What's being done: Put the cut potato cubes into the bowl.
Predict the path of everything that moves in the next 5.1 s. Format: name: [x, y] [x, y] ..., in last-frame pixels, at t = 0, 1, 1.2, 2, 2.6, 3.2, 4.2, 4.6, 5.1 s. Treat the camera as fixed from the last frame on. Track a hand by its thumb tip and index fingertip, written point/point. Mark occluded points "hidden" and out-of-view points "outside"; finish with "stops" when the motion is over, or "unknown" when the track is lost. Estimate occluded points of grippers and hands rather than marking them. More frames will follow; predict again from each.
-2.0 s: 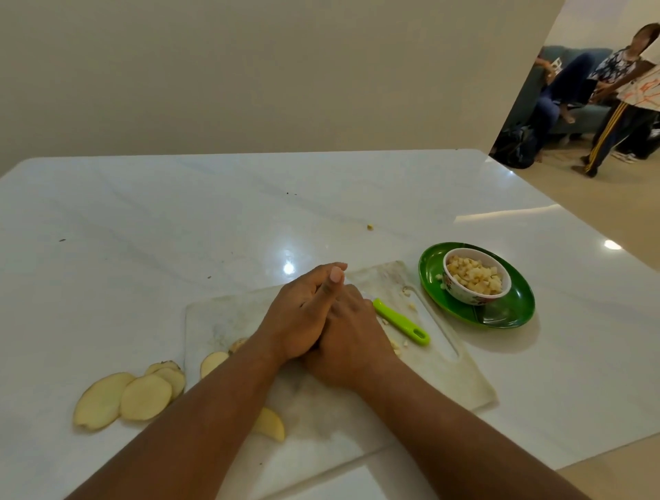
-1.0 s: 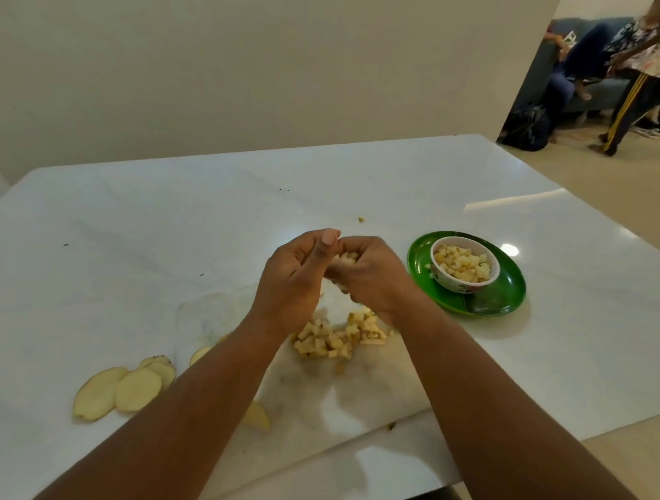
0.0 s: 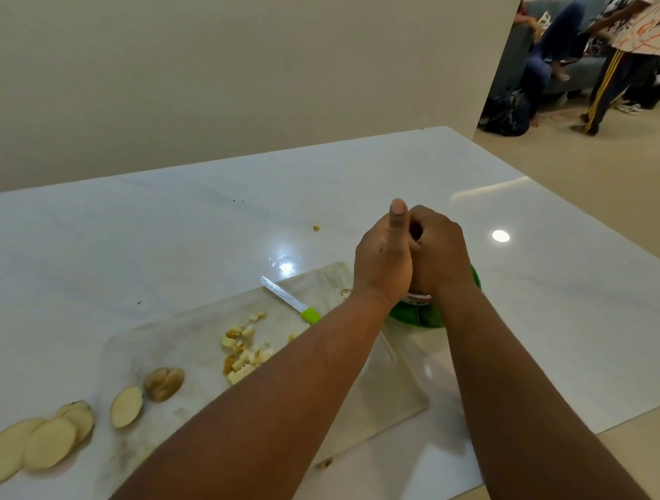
handful of potato cubes: [244, 354] [244, 354] [244, 354] [244, 354] [244, 354] [182, 347] [229, 378] [312, 312] [422, 224]
left hand: [402, 196]/[425, 234] [447, 197]/[428, 164] [435, 185]/[415, 170] [274, 190]/[335, 203] [174, 275]/[243, 277] [147, 271]/[218, 270] [177, 282]/[242, 285] [211, 285]/[250, 291] [350, 192]/[368, 209]
right hand: [395, 220]/[403, 240] [425, 216]/[413, 207] [424, 222]/[412, 211] [417, 236]/[396, 227] [260, 363]/[270, 319] [195, 362]/[198, 343] [229, 371]/[244, 372] [245, 336]/[263, 349] [419, 185]/[422, 205]

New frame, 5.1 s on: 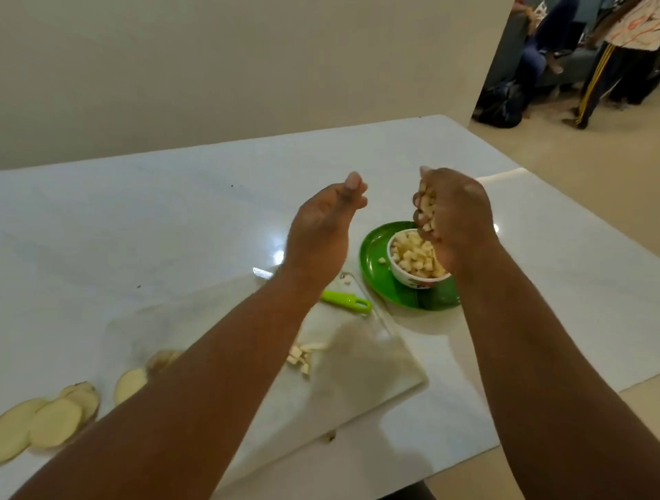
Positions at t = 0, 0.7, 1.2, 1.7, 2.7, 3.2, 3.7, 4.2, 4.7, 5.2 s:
handful of potato cubes: [427, 209] hidden hidden [415, 253] stops
left hand: [359, 175]/[374, 193] [442, 198]/[437, 196] [440, 184]/[447, 196] [422, 183]/[442, 191] [220, 259]/[234, 266] [211, 262]/[230, 268] [246, 278]/[249, 280] [250, 284]/[251, 285] [302, 286]/[296, 274] [303, 283]/[296, 277]
right hand: [423, 171]/[427, 191] [396, 229]/[395, 218] [404, 244]/[400, 229] [418, 228]/[404, 237] [265, 335]/[261, 310] [247, 363]/[246, 362] [264, 354]/[274, 336] [252, 348]/[265, 344] [349, 264]/[348, 268] [412, 218]/[415, 215]

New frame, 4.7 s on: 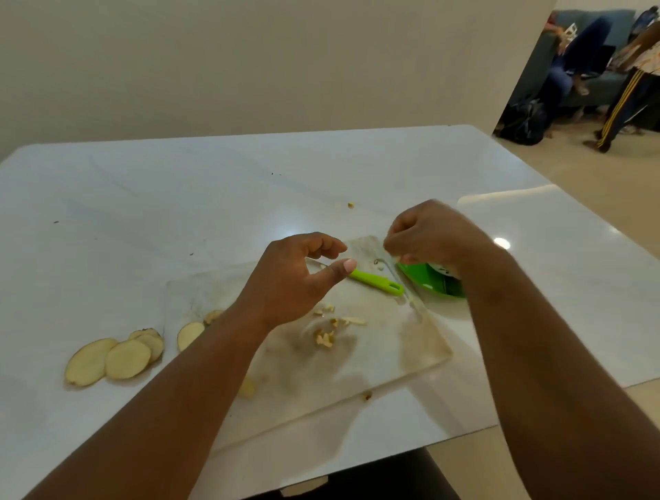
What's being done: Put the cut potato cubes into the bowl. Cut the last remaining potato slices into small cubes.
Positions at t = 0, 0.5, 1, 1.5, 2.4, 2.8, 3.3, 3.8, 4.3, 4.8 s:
green-handled knife: [359, 275] [359, 275] [359, 275] [359, 275] [355, 272] [354, 270] [352, 381] [357, 354] [303, 310] [296, 307]
round potato slice: [128, 360] [128, 360] [128, 360] [132, 355] [234, 286] [288, 295] [284, 296] [285, 297] [290, 301] [293, 300]
large oval potato slice: [89, 362] [89, 362] [89, 362] [93, 355] hidden hidden hidden hidden [170, 312] [170, 312]
left hand: [352, 259]/[344, 251] [351, 258]/[342, 254] [128, 283]/[142, 273] [107, 377]/[94, 336] [223, 292]/[224, 271] [286, 296]/[284, 275] [284, 302]/[284, 274] [283, 306]/[285, 275] [288, 308]/[285, 281] [287, 303]/[267, 301]
right hand: [392, 246]/[391, 249] [450, 211]/[453, 208] [245, 311]/[225, 318] [119, 369]/[146, 341] [281, 257]/[288, 242] [364, 269]/[368, 272] [374, 417]/[352, 375] [369, 393]/[357, 343] [321, 340]/[302, 290] [315, 338]/[298, 288]

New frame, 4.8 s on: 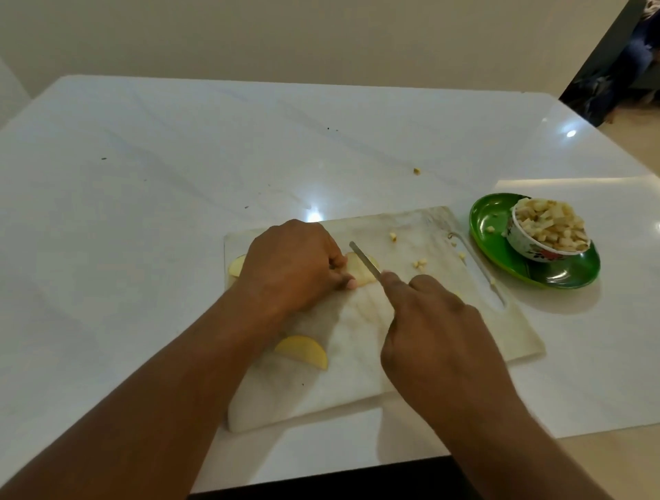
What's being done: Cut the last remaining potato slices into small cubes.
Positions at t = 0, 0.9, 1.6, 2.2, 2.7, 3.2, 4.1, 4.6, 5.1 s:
green-handled knife: [378, 276] [391, 304] [357, 288] [419, 279] [364, 236] [384, 234] [397, 325] [362, 276] [391, 312]
left hand: [358, 272]/[331, 267] [349, 270]/[341, 261] [338, 262]/[341, 261] [333, 271]/[340, 268] [343, 281]/[353, 257] [369, 282]/[346, 234] [361, 278]/[349, 251] [358, 275]/[339, 276] [359, 274]/[347, 262]
right hand: [400, 314]/[380, 256] [407, 361]/[389, 298] [378, 320]/[363, 255] [416, 306]/[418, 277] [372, 256]/[368, 257] [392, 240]/[383, 240] [417, 405]/[393, 343] [372, 315]/[372, 252] [405, 370]/[390, 306]

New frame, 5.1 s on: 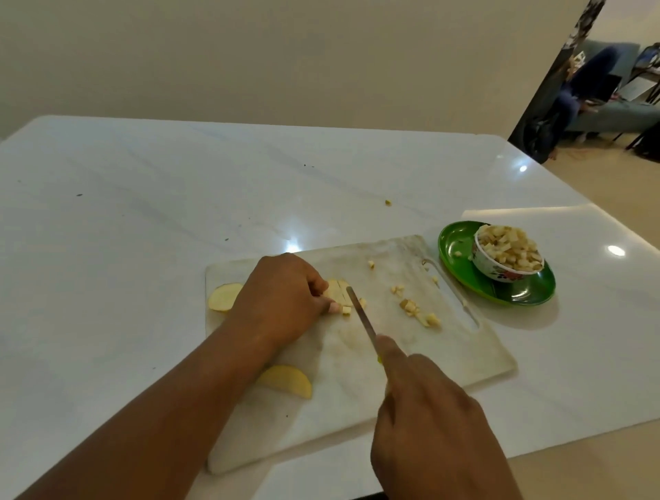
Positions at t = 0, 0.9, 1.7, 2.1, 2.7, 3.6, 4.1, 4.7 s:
green-handled knife: [371, 333] [368, 352] [321, 310] [376, 307] [278, 315] [387, 309] [351, 304] [348, 318]
round potato slice: [339, 295] [341, 293] [373, 291] stops
large oval potato slice: [225, 297] [225, 297] [225, 297] [218, 301] [224, 303] [325, 286] [326, 296] [327, 294]
left hand: [339, 300]/[327, 288] [331, 292]/[322, 298] [250, 265]/[249, 262] [229, 321]/[230, 290] [224, 297]/[227, 286] [322, 291]/[313, 285] [323, 292]/[321, 291] [323, 292]/[311, 293]
right hand: [388, 391]/[370, 328] [383, 434]/[365, 364] [344, 357]/[332, 295] [392, 337]/[384, 284] [299, 353]/[277, 293] [408, 331]/[389, 285] [371, 330]/[348, 289] [368, 347]/[347, 293]

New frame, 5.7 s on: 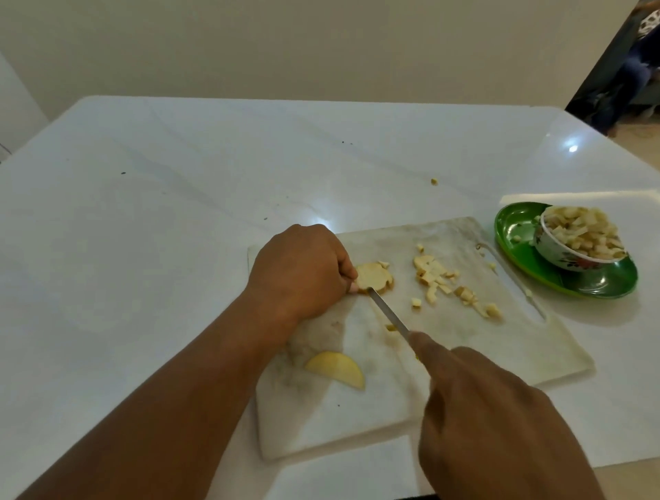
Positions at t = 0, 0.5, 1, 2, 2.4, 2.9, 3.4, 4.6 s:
green-handled knife: [401, 328] [394, 334] [388, 254] [371, 242] [374, 242] [400, 246] [399, 301] [394, 304]
left hand: [359, 280]/[354, 273] [360, 281]/[344, 252] [357, 283]/[369, 248] [363, 287]/[356, 241] [364, 279]/[368, 248] [373, 274]/[366, 255] [373, 269]/[361, 266] [367, 272]/[361, 261]
right hand: [424, 362]/[409, 284] [420, 376]/[402, 299] [367, 280]/[403, 280] [387, 267]/[382, 267] [380, 276]/[388, 275] [399, 264]/[395, 245] [422, 355]/[411, 275] [420, 354]/[411, 275]

